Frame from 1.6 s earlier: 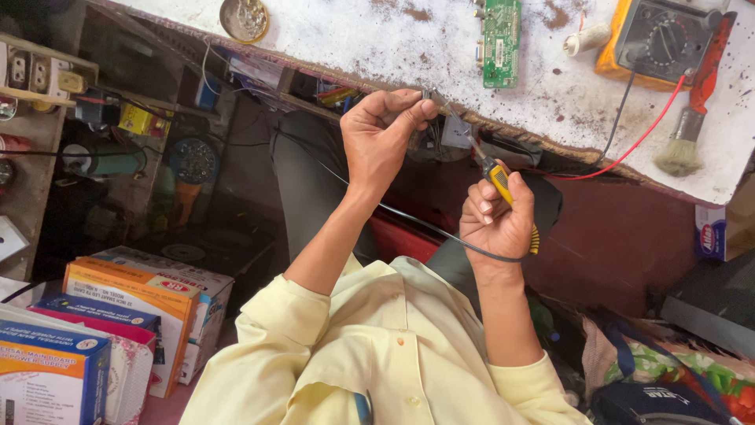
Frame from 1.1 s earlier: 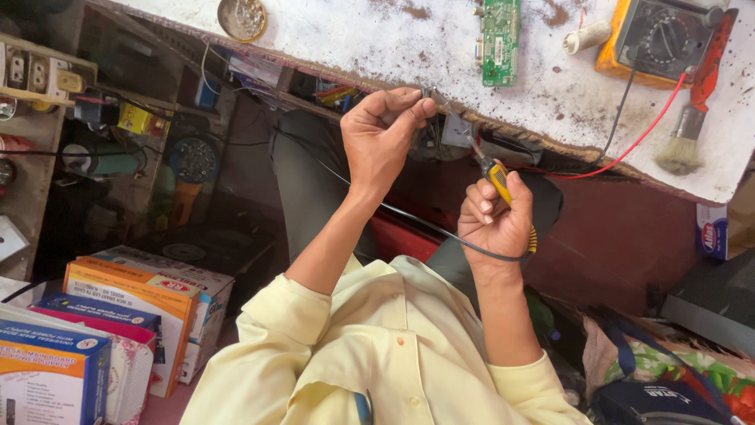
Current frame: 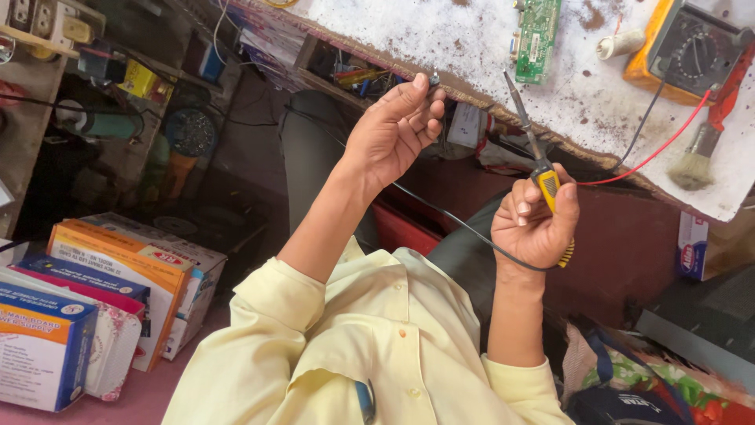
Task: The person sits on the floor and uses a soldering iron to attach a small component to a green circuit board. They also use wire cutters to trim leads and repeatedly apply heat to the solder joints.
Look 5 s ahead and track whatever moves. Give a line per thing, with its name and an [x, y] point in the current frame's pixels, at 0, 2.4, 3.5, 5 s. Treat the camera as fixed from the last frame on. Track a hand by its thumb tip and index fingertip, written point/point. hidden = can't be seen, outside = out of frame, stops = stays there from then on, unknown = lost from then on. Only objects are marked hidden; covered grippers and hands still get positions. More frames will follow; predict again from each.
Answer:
small black electronic component: [434, 80] [204, 157] [346, 182] [429, 181]
blue-handled wire cutters: hidden [418, 91] [418, 91] [429, 229]
left hand: [418, 80]/[424, 87] [204, 169]/[194, 154] [343, 194]/[338, 172] [420, 191]/[419, 181]

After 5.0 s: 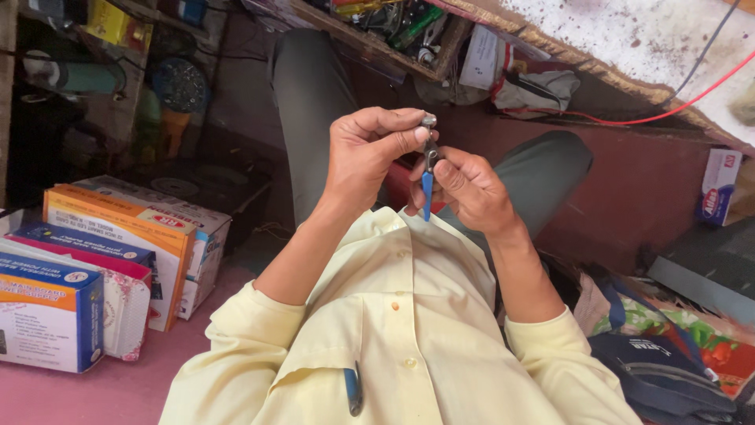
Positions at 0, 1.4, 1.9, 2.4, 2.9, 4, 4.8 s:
small black electronic component: [428, 120] [451, 131] [455, 132] [455, 134] [448, 127] [455, 137] [453, 141]
blue-handled wire cutters: [429, 175] [468, 179] [469, 181] [468, 181] [485, 178] [503, 161] [500, 162]
left hand: [419, 132]/[417, 121] [442, 144]/[436, 137] [449, 146]/[441, 142] [449, 148]/[438, 146] [439, 134]/[436, 128] [448, 143]/[454, 131] [446, 148]/[450, 136]
right hand: [446, 164]/[420, 177] [481, 151]/[457, 184] [483, 152]/[458, 185] [482, 152]/[460, 186] [502, 176]/[468, 166] [466, 142]/[462, 129] [463, 147]/[460, 137]

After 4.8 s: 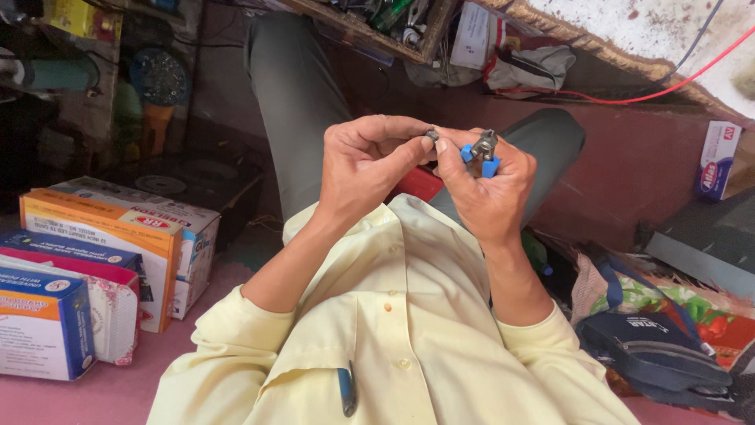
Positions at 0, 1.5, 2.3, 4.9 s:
small black electronic component: [432, 135] [396, 104] [266, 73] [176, 11]
blue-handled wire cutters: [481, 155] [493, 139] outside hidden
left hand: [425, 142]/[429, 129] [376, 108]/[397, 87] [260, 85]/[260, 56] [162, 24]/outside
right hand: [443, 140]/[439, 130] [451, 132]/[445, 120] outside outside

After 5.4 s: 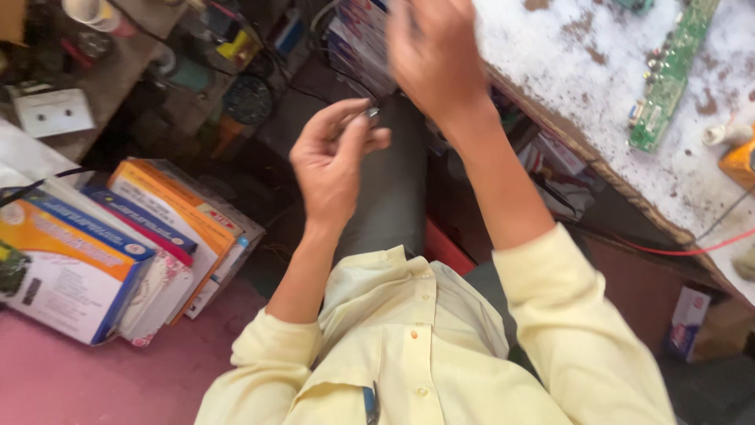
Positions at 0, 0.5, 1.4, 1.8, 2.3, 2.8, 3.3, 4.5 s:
yellow soldering iron: hidden hidden [643, 201] [609, 172] [611, 162] [615, 151] [604, 164] [607, 163]
small black electronic component: [370, 116] [326, 123] [528, 90] stops
left hand: [362, 120]/[364, 104] [324, 135]/[319, 112] [522, 98]/[526, 77] stops

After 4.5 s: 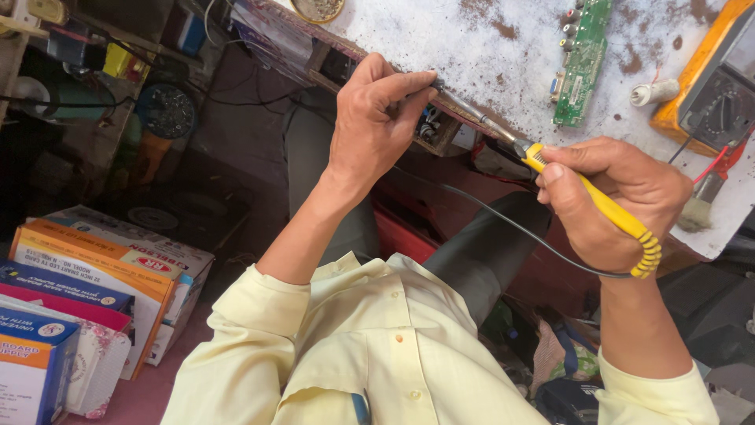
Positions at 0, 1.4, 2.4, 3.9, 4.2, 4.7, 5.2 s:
yellow soldering iron: [534, 156] [534, 153] [593, 169] [526, 182] [519, 174] stops
right hand: [560, 166]/[554, 161] [554, 163]/[549, 158] [616, 179]/[612, 179] [551, 188]/[540, 180] [549, 178]/[531, 171] [549, 180]/[531, 170] [544, 174]/[524, 167]

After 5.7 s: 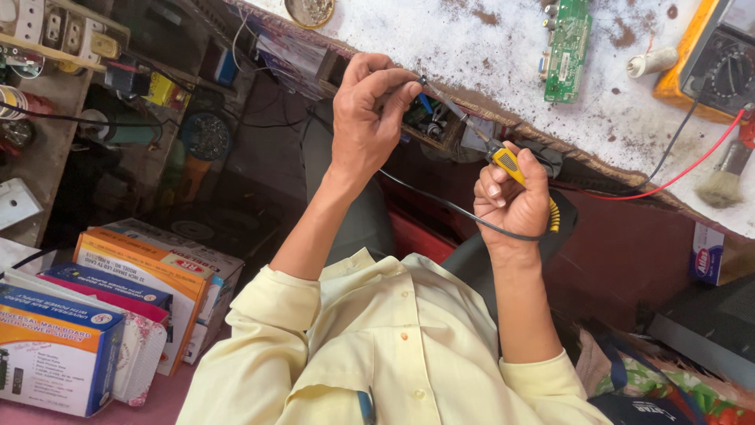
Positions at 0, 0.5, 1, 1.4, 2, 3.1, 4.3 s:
yellow soldering iron: [503, 158] [521, 157] [502, 160] [500, 161] [500, 160] [497, 166] [497, 166]
left hand: [415, 85]/[412, 78] [412, 82]/[411, 76] [412, 82]/[411, 75] [412, 82]/[410, 76] [411, 82]/[411, 76] [396, 76]/[402, 76] [396, 80]/[398, 79]
right hand: [529, 155]/[509, 148] [553, 164]/[533, 152] [530, 160]/[511, 152] [527, 161]/[507, 152] [526, 161]/[506, 152] [525, 172]/[514, 162] [523, 170]/[512, 161]

